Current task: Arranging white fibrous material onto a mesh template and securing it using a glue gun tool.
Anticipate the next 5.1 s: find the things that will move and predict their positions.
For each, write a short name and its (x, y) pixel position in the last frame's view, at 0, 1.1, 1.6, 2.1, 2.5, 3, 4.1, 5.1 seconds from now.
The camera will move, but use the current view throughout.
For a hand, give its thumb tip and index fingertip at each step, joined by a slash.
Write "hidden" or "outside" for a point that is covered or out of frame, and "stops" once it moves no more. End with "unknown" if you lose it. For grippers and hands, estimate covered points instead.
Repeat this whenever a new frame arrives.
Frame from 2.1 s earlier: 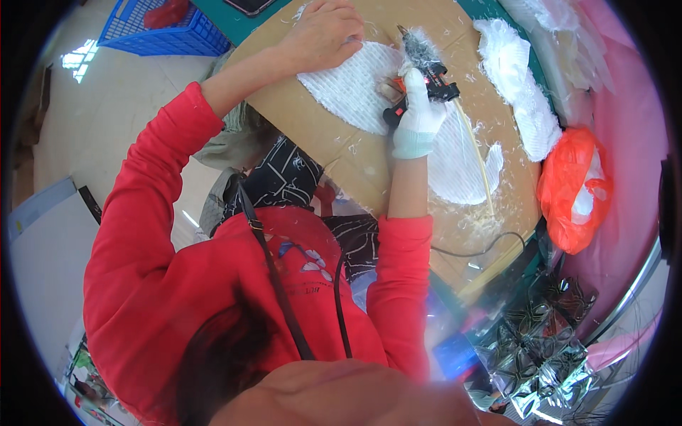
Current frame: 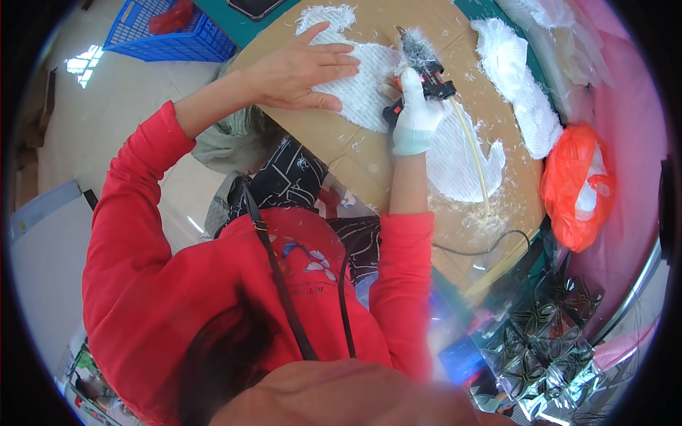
black hot glue gun with orange trigger: (425, 75) (424, 73) (424, 73) (423, 74) (424, 75) (423, 74) (450, 94) (475, 99)
left hand: (335, 104)/(351, 65) (346, 60)/(365, 20) (328, 62)/(361, 3) (341, 64)/(367, 17) (341, 60)/(361, 11) (332, 72)/(355, 18) (354, 78)/(371, 53) (335, 110)/(351, 98)
right hand: (407, 70)/(406, 68) (406, 71)/(407, 66) (407, 70)/(407, 67) (406, 70)/(403, 67) (405, 71)/(405, 66) (404, 72)/(403, 68) (433, 94)/(431, 90) (465, 94)/(461, 89)

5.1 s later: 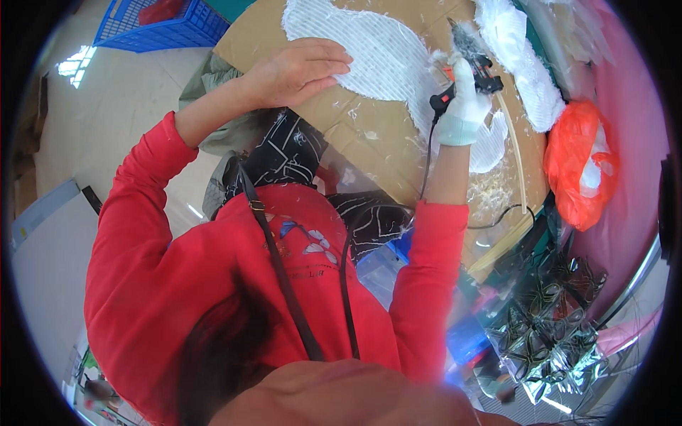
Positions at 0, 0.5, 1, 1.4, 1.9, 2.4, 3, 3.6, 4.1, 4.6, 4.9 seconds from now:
black hot glue gun with orange trigger: (474, 66) (497, 79) (489, 92) (490, 100) stops
left hand: (330, 79)/(345, 67) (337, 88)/(350, 74) (339, 85)/(352, 72) (341, 91)/(352, 80) (340, 92)/(351, 83) (340, 93)/(349, 83) (339, 93)/(348, 82) (340, 73)/(355, 56) (340, 76)/(352, 60) (346, 75)/(359, 60) (364, 73)/(373, 56)
right hand: (464, 61)/(460, 58) (498, 77)/(488, 73) (501, 91)/(487, 89) (497, 112)/(495, 114) (427, 55)/(435, 41) (416, 49)/(428, 36) (413, 47)/(426, 33) stops

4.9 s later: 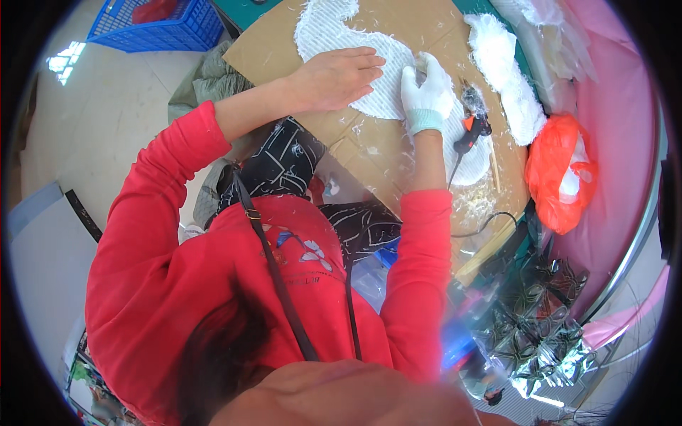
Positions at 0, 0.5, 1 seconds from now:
right hand: (409, 68)/(422, 56) (470, 125)/(480, 130) (475, 128)/(475, 126)

